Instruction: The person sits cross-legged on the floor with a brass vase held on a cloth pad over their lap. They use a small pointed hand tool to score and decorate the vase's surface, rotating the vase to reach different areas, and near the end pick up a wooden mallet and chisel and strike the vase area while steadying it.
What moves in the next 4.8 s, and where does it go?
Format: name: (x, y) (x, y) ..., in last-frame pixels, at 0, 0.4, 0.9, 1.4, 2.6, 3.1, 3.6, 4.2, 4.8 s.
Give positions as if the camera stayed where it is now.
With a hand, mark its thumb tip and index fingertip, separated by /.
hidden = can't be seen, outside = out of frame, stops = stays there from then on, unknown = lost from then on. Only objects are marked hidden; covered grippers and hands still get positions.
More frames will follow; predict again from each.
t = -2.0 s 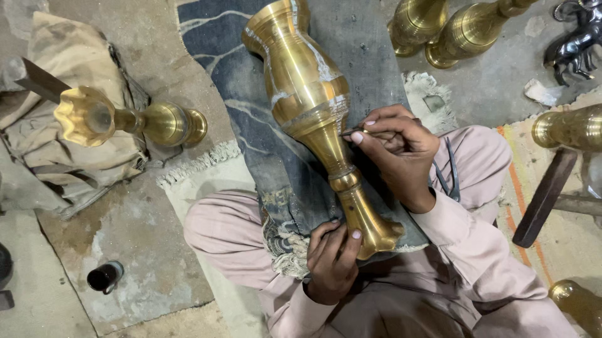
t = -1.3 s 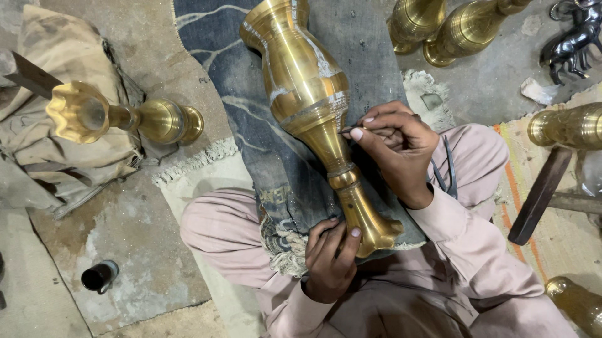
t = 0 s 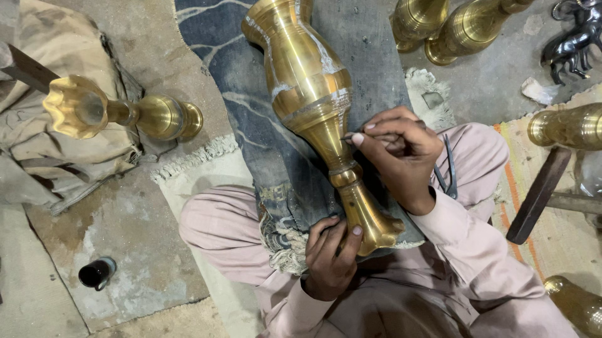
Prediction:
brass vase with fluted rim: (318, 115) (318, 114) (319, 114) (319, 112) (319, 113) (319, 113) (319, 112) (319, 104) (309, 89)
small pointed metal scribing tool: (378, 134) (378, 139) (374, 150) (374, 122) (373, 126) (374, 128) (374, 135) (386, 119) (459, 136)
left hand: (351, 236)/(358, 225) (349, 237)/(359, 226) (347, 237)/(358, 225) (348, 236)/(358, 223) (348, 236)/(358, 224) (348, 238)/(359, 223) (349, 238)/(358, 222) (345, 217)/(352, 202) (335, 193)/(355, 168)
right hand: (359, 139)/(370, 132) (357, 142)/(368, 136) (355, 154)/(364, 148) (358, 129)/(366, 121) (355, 135)/(365, 127) (354, 135)/(364, 128) (353, 140)/(363, 135) (374, 125)/(384, 115) (444, 138)/(453, 130)

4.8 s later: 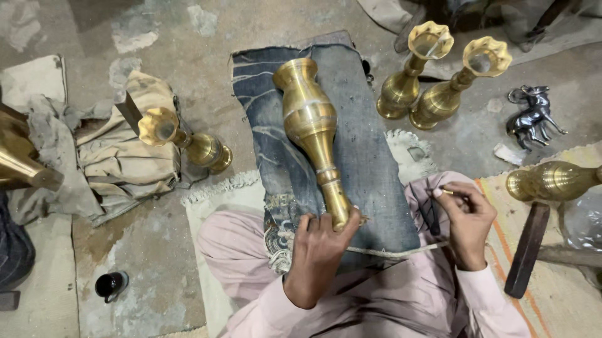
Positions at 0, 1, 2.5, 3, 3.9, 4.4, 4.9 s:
brass vase with fluted rim: (318, 141) (318, 137) (339, 148) stops
small pointed metal scribing tool: (451, 193) (451, 187) (370, 150) stops
left hand: (335, 230)/(354, 208) (322, 223)/(338, 198) (362, 255)/(367, 238) (360, 258)/(368, 241) (365, 259)/(368, 243) (362, 259)/(367, 243) (356, 258)/(365, 242)
right hand: (438, 194)/(445, 188) (437, 188)/(445, 182) (356, 162)/(357, 153) (354, 160)/(357, 151) (354, 160)/(356, 152) stops

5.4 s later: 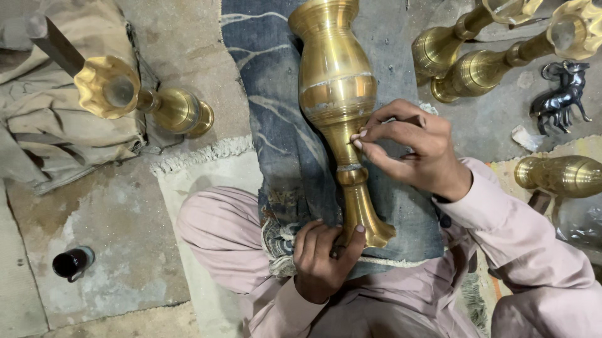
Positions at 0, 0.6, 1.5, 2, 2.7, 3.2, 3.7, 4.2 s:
brass vase with fluted rim: (340, 116) (336, 116) (329, 121) (326, 121) (334, 117) (337, 117) (334, 118) (332, 120)
left hand: (353, 240)/(364, 229) (349, 242)/(361, 229) (345, 240)/(352, 228) (341, 240)/(348, 231) (346, 240)/(356, 227) (349, 238)/(359, 227) (349, 240)/(356, 229) (347, 240)/(354, 229)
right hand: (364, 144)/(368, 136) (360, 145)/(364, 138) (356, 152)/(359, 142) (356, 155)/(361, 144) (356, 135)/(365, 127) (360, 139)/(365, 129) stops

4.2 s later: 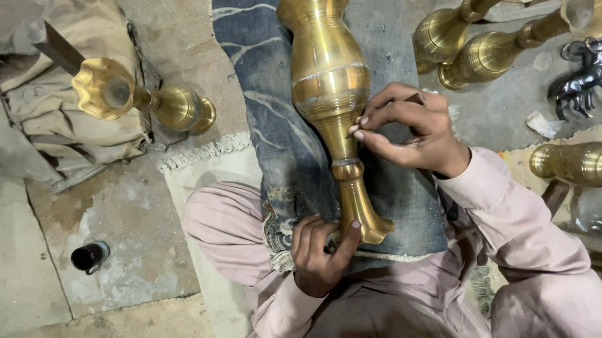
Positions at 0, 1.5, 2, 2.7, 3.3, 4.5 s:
brass vase with fluted rim: (334, 112) (329, 111) (327, 116) (330, 121) stops
small pointed metal scribing tool: (384, 116) (414, 119) (388, 129) (384, 128) (384, 133) (386, 138)
left hand: (352, 234)/(358, 222) (333, 231)/(343, 217) (341, 224)/(349, 210) (343, 232)/(356, 225) (343, 235)/(355, 226) (345, 238)/(358, 227)
right hand: (361, 134)/(367, 124) (396, 131)/(403, 123) (378, 137)/(389, 120) (368, 131)/(376, 122) (367, 132)/(374, 127) (368, 139)/(375, 135)

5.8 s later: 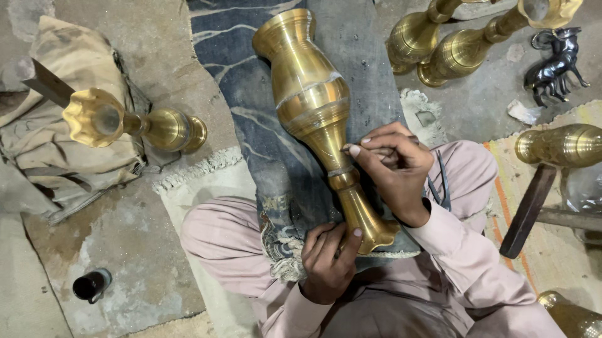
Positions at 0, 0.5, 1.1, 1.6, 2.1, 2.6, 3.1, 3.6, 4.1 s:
brass vase with fluted rim: (321, 127) (321, 126) (321, 126) (321, 125) (320, 124) (322, 125) (319, 122) (311, 108) (304, 105)
small pointed metal scribing tool: (376, 147) (375, 140) (374, 127) (374, 131) (375, 133) (374, 140) (374, 139) (421, 155) (399, 172)
left hand: (346, 239)/(358, 226) (346, 240)/(358, 226) (346, 238)/(358, 226) (346, 240)/(359, 228) (345, 240)/(358, 227) (346, 238)/(357, 225) (344, 228)/(354, 218) (333, 216)/(346, 201) (315, 216)/(331, 204)
right hand: (357, 150)/(365, 144) (359, 145)/(368, 132) (355, 134)/(364, 126) (355, 137)/(363, 129) (354, 138)/(363, 131) (352, 143)/(360, 137) (351, 145)/(358, 137) (403, 161)/(413, 155) (386, 179)/(394, 170)

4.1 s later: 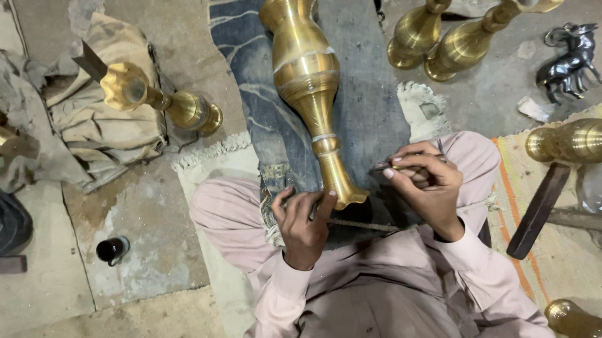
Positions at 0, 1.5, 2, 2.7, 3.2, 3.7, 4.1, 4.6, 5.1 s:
brass vase with fluted rim: (312, 96) (316, 104) (315, 102) (314, 102) (313, 101) (312, 101) (310, 96) (311, 90) (309, 81)
small pointed metal scribing tool: (403, 164) (371, 161) (371, 160) (370, 162) (373, 171) (372, 170) (374, 170) (371, 193) (365, 173)
left hand: (318, 204)/(333, 191) (322, 217)/(327, 207) (321, 213)/(327, 205) (320, 213)/(326, 207) (320, 214)/(325, 205) (319, 208)/(324, 204) (318, 205)/(321, 200) (321, 194)/(317, 186) (346, 215)/(345, 193)
right hand: (390, 171)/(397, 162) (349, 170)/(355, 163) (349, 169)/(354, 163) (348, 171)/(353, 165) (351, 178)/(355, 172) (351, 180)/(355, 174) (354, 177)/(357, 169) (358, 204)/(348, 190) (351, 178)/(346, 166)

